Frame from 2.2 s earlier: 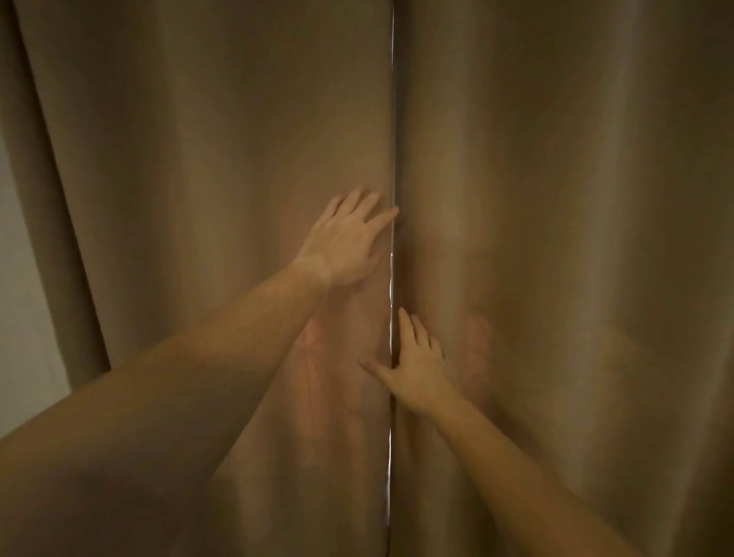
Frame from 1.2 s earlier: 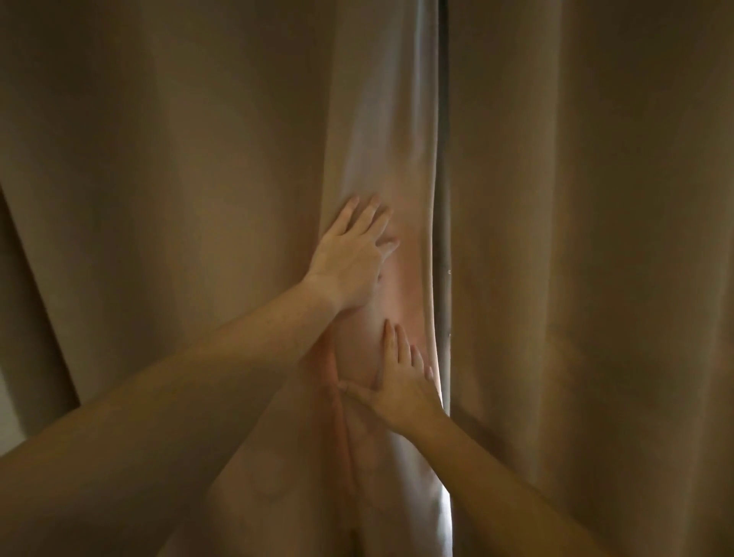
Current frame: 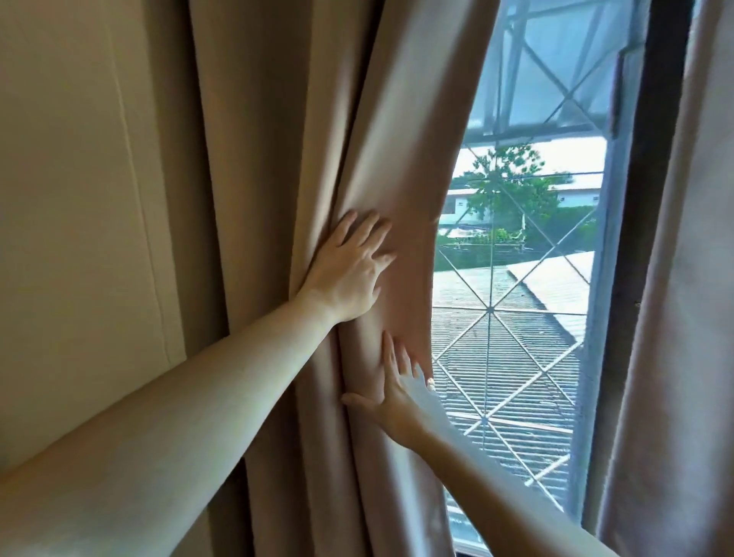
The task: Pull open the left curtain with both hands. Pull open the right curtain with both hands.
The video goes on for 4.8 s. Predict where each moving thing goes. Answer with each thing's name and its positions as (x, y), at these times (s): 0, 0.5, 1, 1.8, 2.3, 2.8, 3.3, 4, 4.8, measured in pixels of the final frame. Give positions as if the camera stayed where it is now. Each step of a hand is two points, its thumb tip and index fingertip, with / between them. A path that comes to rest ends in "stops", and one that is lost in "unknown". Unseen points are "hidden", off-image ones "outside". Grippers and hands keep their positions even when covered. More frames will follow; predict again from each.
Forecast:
brown curtain panel: (333, 276) (274, 278) (222, 284) (191, 284) (185, 285) (213, 293) (266, 308) (288, 317) (288, 317)
brown curtain panel: (688, 310) (688, 310) (688, 310) (688, 310) (688, 310) (688, 310) (688, 310) (688, 310) outside
left hand: (382, 282)/(395, 249) (296, 278)/(309, 247) (232, 283)/(246, 252) (189, 280)/(205, 252) (183, 287)/(198, 258) (222, 304)/(238, 273) (307, 310)/(317, 273) (534, 335)/(542, 274) outside
right hand: (343, 392)/(390, 329) (259, 387)/(304, 324) (193, 385)/(242, 324) (161, 376)/(207, 323) (155, 383)/(203, 328) (208, 402)/(244, 342) (309, 425)/(339, 357) (524, 463)/(541, 378) (658, 437)/(670, 359)

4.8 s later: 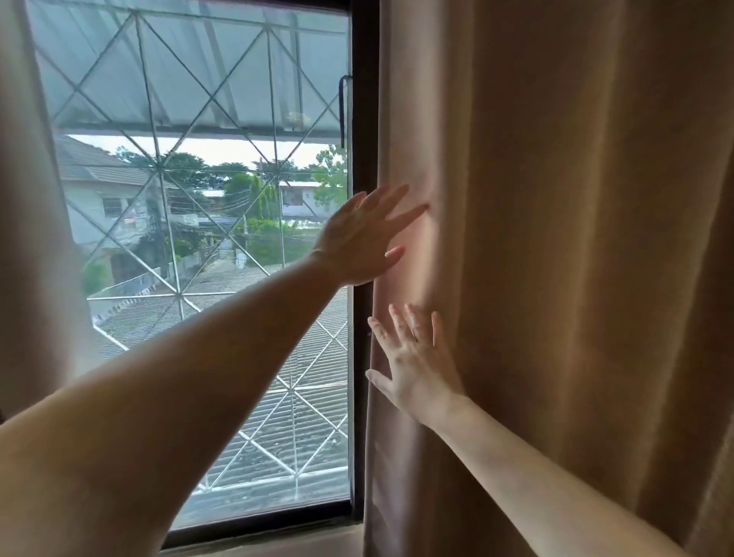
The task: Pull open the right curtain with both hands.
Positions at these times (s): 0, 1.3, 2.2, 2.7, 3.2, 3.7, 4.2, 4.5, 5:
brown curtain panel: (550, 276) (594, 278) (708, 274) (715, 270) outside outside outside outside outside
left hand: (406, 249)/(423, 200) (503, 242)/(516, 199) (613, 239)/(622, 195) (640, 236)/(648, 192) (671, 232)/(677, 191) (709, 230)/(711, 190) (733, 229)/outside (731, 229)/outside (705, 238)/(717, 202)
right hand: (365, 365)/(373, 309) (471, 337)/(488, 301) (578, 327)/(592, 294) (603, 321)/(620, 293) (629, 316)/(644, 287) (667, 312)/(682, 281) (700, 307)/(712, 282) (697, 310)/(709, 285) (669, 330)/(685, 300)

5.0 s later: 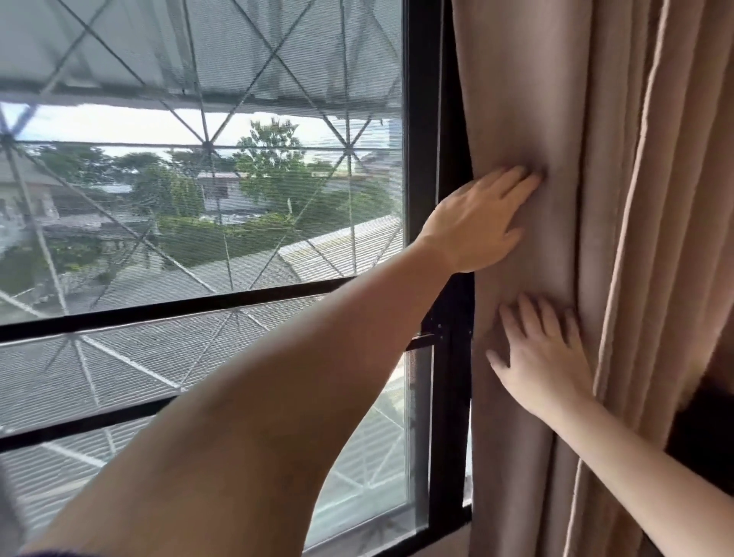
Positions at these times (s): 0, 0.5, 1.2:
brown curtain panel: (596, 276) (525, 322) (468, 395)
left hand: (517, 228)/(529, 172) (441, 268)/(453, 208) (285, 338)/(296, 259)
right hand: (494, 358)/(512, 313) (419, 389)/(444, 342) (289, 465)/(319, 385)

